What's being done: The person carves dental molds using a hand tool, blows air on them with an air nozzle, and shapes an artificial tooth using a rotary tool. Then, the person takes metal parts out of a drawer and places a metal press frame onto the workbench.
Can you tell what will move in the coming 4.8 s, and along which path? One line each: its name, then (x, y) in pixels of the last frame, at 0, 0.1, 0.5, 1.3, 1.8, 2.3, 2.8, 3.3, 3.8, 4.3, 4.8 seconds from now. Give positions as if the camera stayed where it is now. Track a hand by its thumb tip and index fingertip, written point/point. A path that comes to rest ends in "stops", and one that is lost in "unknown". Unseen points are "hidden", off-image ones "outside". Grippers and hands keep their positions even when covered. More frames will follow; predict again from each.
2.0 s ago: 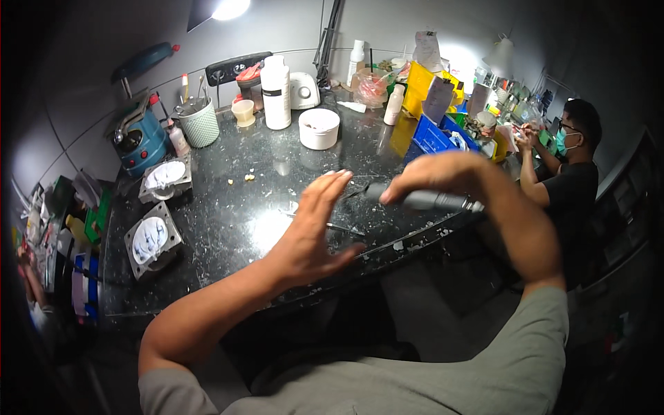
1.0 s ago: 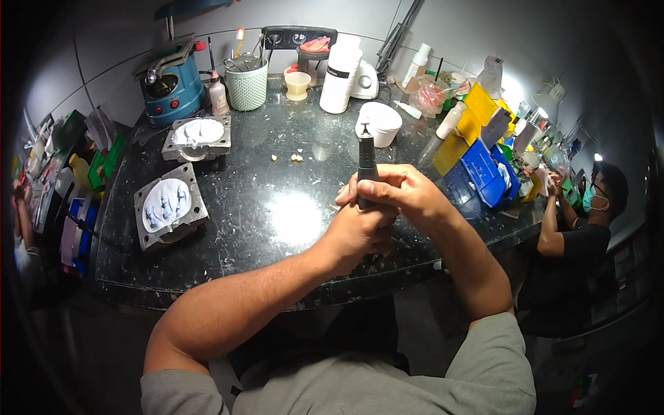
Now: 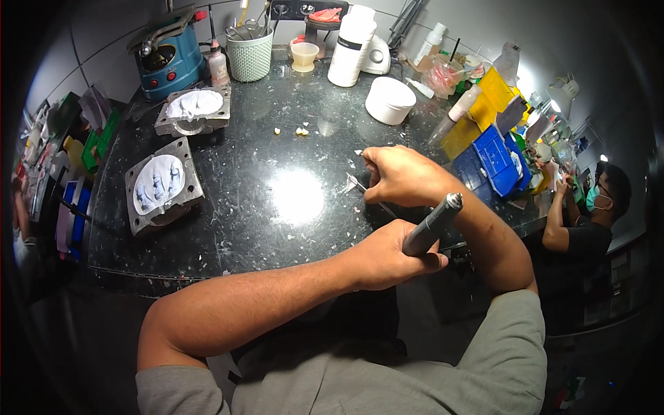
gray rotary handpiece: (427, 230) (424, 228) (425, 223) (418, 212) (411, 200) (431, 258) (428, 219) (427, 210) (425, 209) (422, 204) (437, 211)
white plastic tub of burs: (390, 101) (390, 101) (390, 101) (390, 101) (394, 106) (320, 195) (318, 204) stops
pink wax piece: hidden hidden hidden hidden hidden (312, 211) (312, 211) (304, 202) (320, 115) (343, 119) (357, 123)
thin metal carving tool: (373, 197) (368, 175) (318, 86) (306, 94) stops
wheel-tipped rotary bur: (359, 153) (350, 132) hidden hidden (282, 95) stops
left hand: (449, 260)/(411, 265) (447, 256)/(407, 262) (455, 252)/(417, 262) (448, 236)/(412, 250) (439, 226)/(424, 236) (458, 275)/(435, 279) (454, 230)/(428, 250) (450, 219)/(428, 242) (449, 218)/(426, 241) (444, 212)/(424, 236) (454, 220)/(437, 245)
right hand: (368, 194)/(379, 170) (356, 165)/(369, 147) (308, 85)/(314, 75) (306, 82)/(318, 84) (404, 116)/(407, 106) (360, 219)/(354, 204) (321, 196)/(301, 190) (316, 195)/(299, 183) (333, 95)/(321, 111) (339, 160)/(322, 154) (330, 187)/(313, 189)

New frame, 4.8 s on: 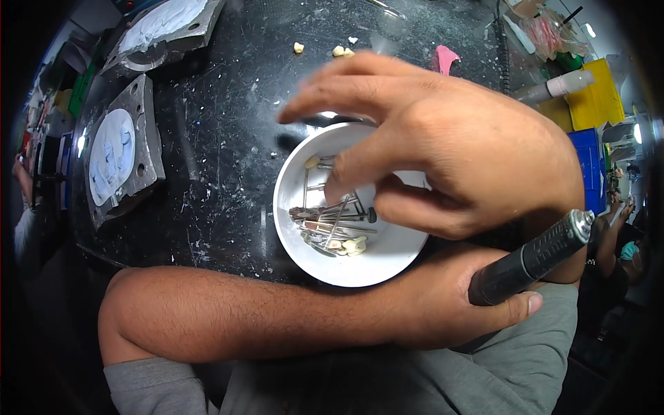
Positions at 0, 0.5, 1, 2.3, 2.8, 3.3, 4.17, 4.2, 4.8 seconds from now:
gray rotary handpiece: (524, 266) (525, 265) (526, 275) (530, 274) (528, 283) (504, 285) (491, 236) (492, 234) (491, 242)
white plastic tub of burs: (352, 204) (352, 214) (344, 227) (347, 223) (355, 212) (348, 196) (350, 182) stops
thin metal rotary bur: hidden hidden hidden hidden hidden hidden (590, 193) (594, 201) (592, 247)
left hand: (539, 301)/(501, 310) (538, 301)/(516, 295) (533, 304)/(530, 295) (537, 315)/(530, 281) (527, 320)/(532, 289) (515, 331)/(510, 299) (526, 274)/(481, 282) (526, 274)/(480, 283) (521, 278)/(476, 287)
right hand: (382, 174)/(349, 172) (360, 186)/(332, 177) (342, 222)/(325, 196) (343, 182)/(325, 167) (349, 177)/(351, 163) (336, 197)/(342, 168) (625, 198)/(614, 106) (627, 205)/(618, 115) (630, 230)/(632, 175)

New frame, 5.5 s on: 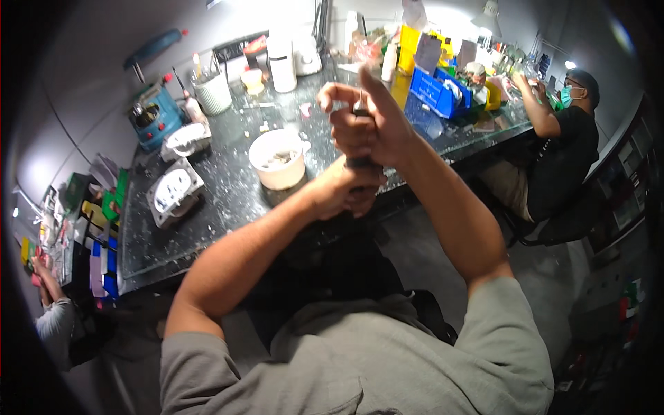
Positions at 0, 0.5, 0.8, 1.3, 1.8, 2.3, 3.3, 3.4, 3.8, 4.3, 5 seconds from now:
gray rotary handpiece: (359, 150) (399, 136) (409, 94) (290, 105) (284, 122) (320, 113) (312, 117) (313, 118) (336, 81) (322, 59) (352, 56)
white plastic tub of burs: (277, 159) (277, 159) (278, 157) (217, 103) (223, 108) stops
thin metal rotary bur: (386, 142) (436, 188) hidden hidden hidden (280, 86) (275, 84) (274, 86) hidden hidden hidden
small artificial tooth: (265, 128) (265, 128) (265, 128) (265, 128) hidden hidden (274, 120) (274, 122) (266, 127) (285, 126) (277, 118)
left hand: (384, 173)/(372, 180) (359, 112)/(367, 50) (294, 175)/(278, 124) (231, 114)/(215, 81) (272, 96)/(267, 102) (267, 120)/(267, 116) (265, 118)/(269, 117) (264, 119)/(270, 119) (257, 119)/(261, 119) (272, 120)/(276, 119) (265, 115)/(268, 115)
right hand: (369, 62)/(327, 108) (403, 133)/(387, 157) (373, 84)/(363, 82) (268, 109)/(269, 102) (264, 123)/(264, 112) (280, 118)/(280, 95) (281, 119)/(277, 98) (280, 121)/(277, 100) (298, 75)/(291, 75) (304, 55)/(308, 51) (321, 51)/(317, 48)

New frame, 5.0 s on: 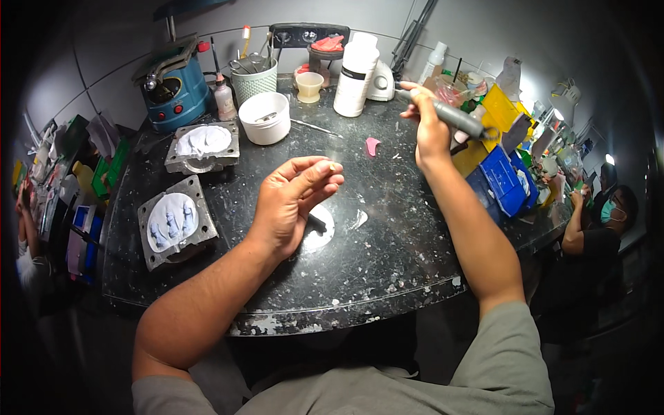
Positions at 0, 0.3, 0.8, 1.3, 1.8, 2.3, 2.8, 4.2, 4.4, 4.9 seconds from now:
gray rotary handpiece: (446, 113) (420, 199) (416, 222) stops
thin metal rotary bur: hidden (352, 149) (347, 181) (345, 184) stops
small artificial tooth: (334, 167) (329, 176) (322, 187) (323, 189) (324, 190) stops
left hand: (322, 163)/(325, 161) (319, 170)/(326, 168) (317, 174)/(328, 177) unknown
right hand: (413, 90)/(406, 82) (366, 183)/(379, 156) (365, 203)/(374, 181) (365, 204)/(371, 182) (365, 204)/(372, 183) stops

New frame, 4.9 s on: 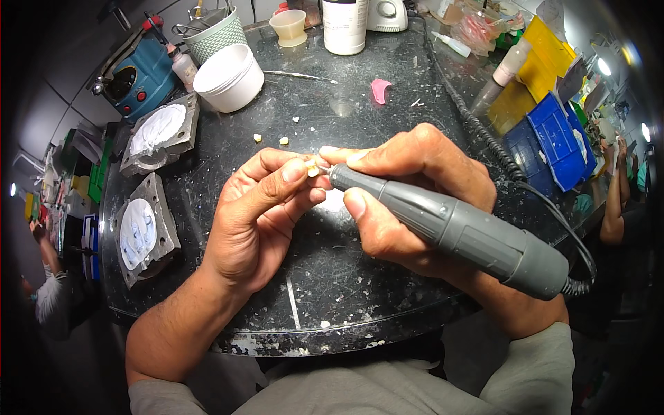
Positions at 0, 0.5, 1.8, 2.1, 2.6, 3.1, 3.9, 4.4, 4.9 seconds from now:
right hand: (363, 185)/(372, 166) (359, 190)/(367, 168) (358, 191)/(366, 168) (357, 193)/(364, 168) (356, 189)/(364, 167) (354, 188)/(362, 166) (359, 187)/(363, 162) stops

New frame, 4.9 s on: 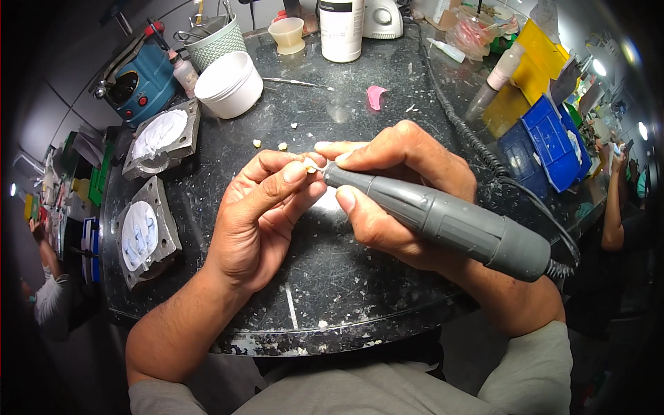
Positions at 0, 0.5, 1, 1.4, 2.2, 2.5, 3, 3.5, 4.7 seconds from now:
gray rotary handpiece: (439, 217) (439, 214) (444, 198) (447, 201) (445, 207) (446, 208) (443, 211) (441, 214) (442, 217)
thin metal rotary bur: (317, 169) (315, 165) (325, 151) (325, 162) stops
left hand: (286, 168)/(296, 161) (289, 160)/(304, 152) (296, 167)/(308, 147) (291, 169)/(301, 150) (290, 170)/(300, 150) stops
right hand: (352, 188)/(355, 164) (356, 191)/(359, 158) (364, 175)/(362, 148) (357, 182)/(361, 160) (355, 182)/(363, 160) (364, 184)/(364, 159) (360, 184)/(363, 160) (356, 191)/(361, 165) (353, 194)/(361, 169)

